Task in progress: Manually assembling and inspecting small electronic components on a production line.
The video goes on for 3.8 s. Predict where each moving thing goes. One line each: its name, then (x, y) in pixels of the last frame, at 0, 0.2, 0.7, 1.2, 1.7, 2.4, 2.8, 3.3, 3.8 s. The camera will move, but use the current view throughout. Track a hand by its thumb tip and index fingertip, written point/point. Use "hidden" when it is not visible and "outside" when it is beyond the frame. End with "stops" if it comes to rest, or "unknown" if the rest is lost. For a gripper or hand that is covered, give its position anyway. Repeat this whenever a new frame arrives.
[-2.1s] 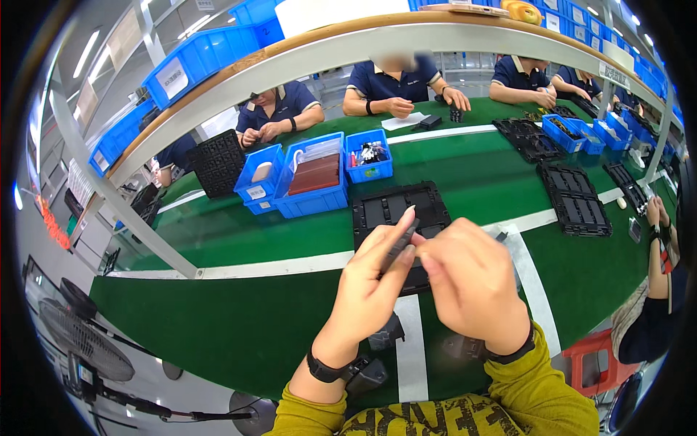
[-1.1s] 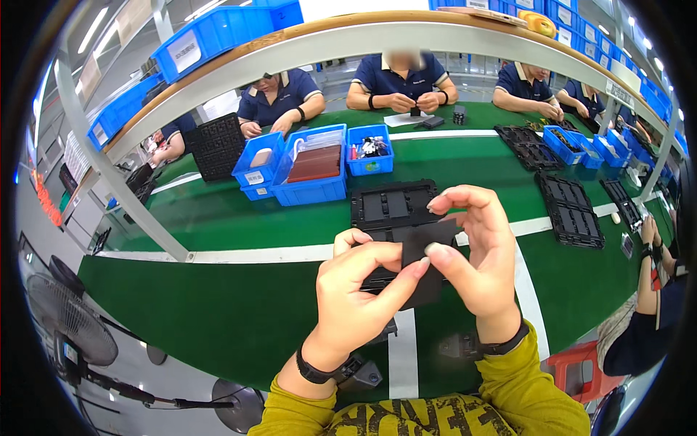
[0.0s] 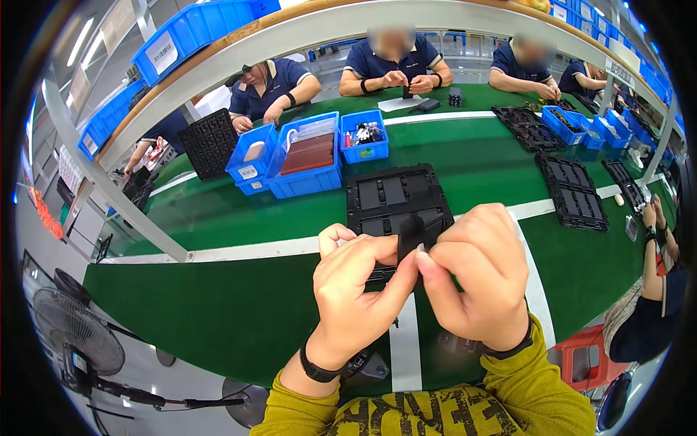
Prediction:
flat black rectangular battery: (414, 253) (419, 262) (425, 274) (425, 275) (421, 263) (402, 239) (403, 233) (401, 232) (398, 244)
left hand: (411, 254)/(404, 250) (413, 262)/(402, 256) (419, 276)/(405, 264) (418, 276)/(403, 267) (413, 269)/(399, 265) (398, 245)/(396, 225) (407, 245)/(411, 232) (388, 232)/(406, 221) (421, 258)/(416, 227)
right hand: (427, 255)/(441, 258) (447, 241)/(465, 246) (455, 228)/(471, 241) (454, 229)/(470, 240) (425, 233)/(454, 228) (408, 272)/(431, 274) (408, 262)/(430, 267) (405, 262)/(426, 266) (450, 240)/(451, 235)

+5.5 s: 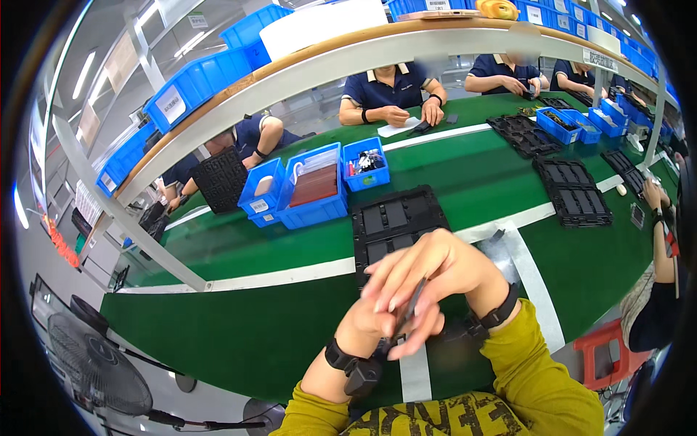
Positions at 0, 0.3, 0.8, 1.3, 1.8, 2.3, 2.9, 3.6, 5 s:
flat black rectangular battery: (408, 311) (417, 248) (386, 271) (390, 278) (394, 269) (400, 278) (403, 276) (398, 284) (416, 291)
left hand: (377, 294)/(424, 311) (431, 291)/(443, 283) (363, 274)/(376, 226) (364, 284)/(373, 237) (372, 270)/(361, 240) (370, 293)/(368, 252) (376, 317)/(369, 241) (370, 269)/(340, 226) (410, 300)/(420, 258)
right hand: (416, 312)/(416, 307) (417, 248)/(415, 246) (384, 275)/(374, 278) (382, 281)/(382, 281) (385, 279)/(399, 281) (390, 286)/(397, 291) (395, 278)/(404, 286) (382, 297)/(395, 296) (416, 311)/(411, 307)

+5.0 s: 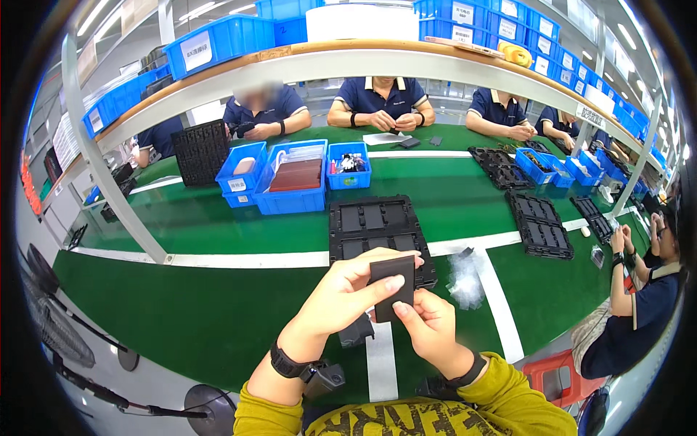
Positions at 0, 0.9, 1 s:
flat black rectangular battery: (392, 289) (400, 218) (400, 218)
left hand: (397, 292)/(408, 254) (355, 295)/(332, 266) (352, 290)/(330, 265)
right hand: (396, 306)/(390, 302) (413, 223)/(421, 223) (416, 227)/(424, 226)

